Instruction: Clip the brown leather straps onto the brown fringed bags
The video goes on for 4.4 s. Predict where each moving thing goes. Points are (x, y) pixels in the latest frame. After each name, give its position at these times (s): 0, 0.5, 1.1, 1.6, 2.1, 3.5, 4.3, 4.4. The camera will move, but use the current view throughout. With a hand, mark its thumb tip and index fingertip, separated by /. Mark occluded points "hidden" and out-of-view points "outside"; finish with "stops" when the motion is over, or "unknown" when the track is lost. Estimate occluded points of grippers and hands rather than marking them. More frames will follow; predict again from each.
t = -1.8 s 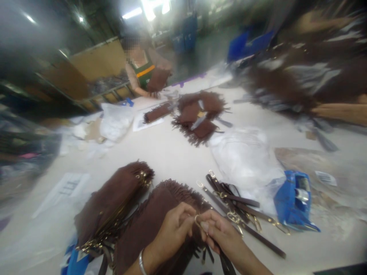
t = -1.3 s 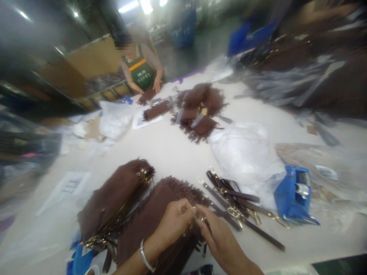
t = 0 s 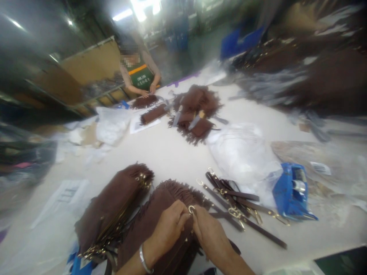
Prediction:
brown leather strap with gold clasp: (221, 235) (219, 241) (197, 202) hidden hidden hidden hidden hidden
brown leather strap with gold clasp: (261, 230) (261, 230) (261, 230) (261, 230) (270, 234) (215, 222) (215, 215) (213, 214)
left hand: (187, 213)/(188, 219) (185, 213)/(188, 219) (185, 217)/(192, 198) (193, 215)/(192, 218) (178, 209)/(188, 204) (199, 215)/(201, 217) (197, 209)/(197, 210) (196, 208)/(197, 210)
right hand: (196, 217)/(191, 212) (198, 227)/(191, 219) (196, 190)/(194, 184) (233, 216)/(228, 208) (241, 215)/(239, 217) (206, 221)/(201, 222) (206, 215)/(201, 211) (205, 215)/(200, 211)

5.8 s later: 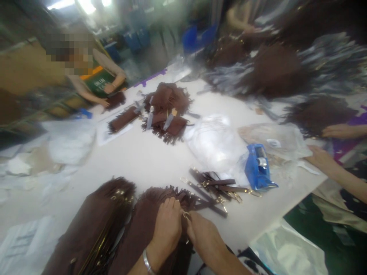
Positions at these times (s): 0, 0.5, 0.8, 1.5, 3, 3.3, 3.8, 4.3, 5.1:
brown leather strap with gold clasp: (194, 223) (179, 202) (145, 181) hidden hidden hidden hidden hidden hidden
brown leather strap with gold clasp: (221, 183) (221, 183) (221, 183) (221, 183) (221, 183) (222, 181) (196, 199) (195, 203) (191, 203)
left hand: (178, 210)/(181, 213) (182, 212)/(180, 213) (162, 203)/(168, 211) (167, 229)/(172, 221) (174, 207)/(179, 206) (175, 202)/(178, 206) (175, 197)/(179, 197) (177, 193)/(175, 202) (171, 204)/(178, 197)
right hand: (189, 219)/(186, 222) (179, 197)/(178, 195) (184, 206)/(182, 199) (176, 217)/(170, 209) (214, 187)/(208, 178) (209, 183)/(209, 185) (190, 201)/(185, 197) (186, 203)/(183, 200) (186, 202)/(181, 200)

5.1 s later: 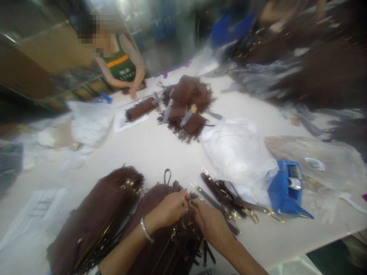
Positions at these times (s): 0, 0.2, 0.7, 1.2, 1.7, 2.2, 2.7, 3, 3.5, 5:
brown leather strap with gold clasp: (206, 215) (206, 217) (218, 247) (219, 244) (215, 238) (205, 214) (199, 204) (194, 200) (193, 197) (182, 250)
left hand: (183, 210)/(190, 204) (185, 208)/(189, 205) (189, 204)/(188, 210) (189, 204)/(193, 211) (188, 204)/(193, 211) (181, 210)/(189, 210) (184, 205)/(187, 209) (182, 205)/(185, 208) (179, 205)/(183, 207) (182, 220)/(191, 205)
right hand: (199, 211)/(193, 207) (198, 213)/(192, 214) (196, 210)/(194, 218) (196, 209)/(193, 217) (196, 207)/(196, 215) (196, 216)/(194, 216) (194, 214)/(193, 213) (193, 209)/(191, 209) (192, 208)/(191, 208) (205, 228)/(198, 222)

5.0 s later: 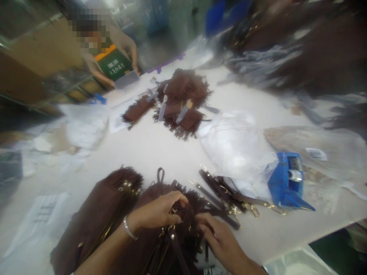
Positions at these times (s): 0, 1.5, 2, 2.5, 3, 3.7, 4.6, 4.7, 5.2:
brown leather strap with gold clasp: (212, 201) (212, 201) (212, 201) (212, 201) (212, 201) (210, 197) (211, 219) (211, 220) (204, 217)
left hand: (179, 221)/(188, 205) (177, 222)/(183, 206) (175, 205)/(182, 178) (180, 207)/(196, 200) (184, 211)/(188, 212) (182, 210)/(185, 211) (180, 199)/(181, 208) stops
right hand: (203, 227)/(195, 221) (195, 227)/(189, 224) (186, 219)/(185, 214) (186, 217)/(186, 210) (186, 217)/(186, 214) (196, 187)/(197, 186) (194, 196)/(190, 197) (191, 204)/(189, 200) (188, 211)/(181, 202)

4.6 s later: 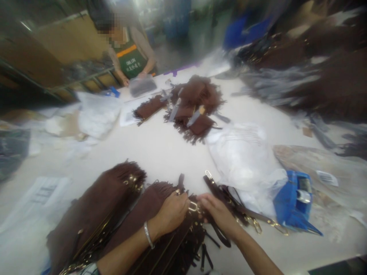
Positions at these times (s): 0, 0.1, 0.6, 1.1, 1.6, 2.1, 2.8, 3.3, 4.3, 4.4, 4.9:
brown leather strap with gold clasp: (217, 227) (217, 228) (210, 224) (209, 232) (221, 249) (225, 252) (202, 218) (201, 219) (179, 238) (178, 239) hidden
left hand: (187, 201)/(187, 211) (188, 202)/(186, 210) (188, 201)/(186, 211) (189, 202)/(188, 212) (192, 207)/(196, 213) (189, 205)/(194, 210) (189, 210)/(190, 211) (189, 206)/(189, 209) (194, 222)/(189, 218) (188, 224)/(188, 219) (182, 205)/(182, 208)
right hand: (203, 200)/(197, 201) (199, 208)/(196, 204) (195, 214)/(188, 204) (193, 211)/(192, 212) (198, 211)/(196, 216) (202, 214)/(201, 220) (197, 215)/(194, 217) (195, 215)/(193, 218) (171, 263)/(174, 224) (175, 263)/(173, 229) (170, 257)/(172, 227)

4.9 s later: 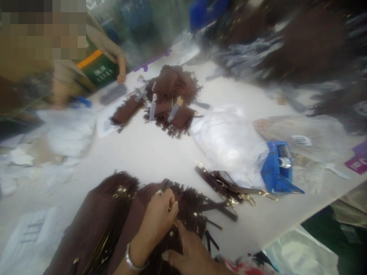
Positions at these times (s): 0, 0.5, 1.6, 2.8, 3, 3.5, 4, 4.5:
brown leather strap with gold clasp: hidden hidden hidden (191, 172) (186, 173) (182, 200) (198, 225) (202, 231)
left hand: (172, 204)/(172, 207) (174, 196)/(172, 201) (169, 201)/(170, 204) (176, 204)/(176, 182) (176, 203)/(178, 203) (177, 199)/(178, 204) (173, 202)/(178, 204) (170, 202)/(170, 208)
right hand: (168, 259)/(167, 228) (169, 243)/(167, 239) (173, 231)/(175, 238) (195, 174)/(191, 173) (190, 174)/(189, 175) (180, 207)/(173, 192) (179, 204)/(179, 205) (181, 204)/(183, 207)

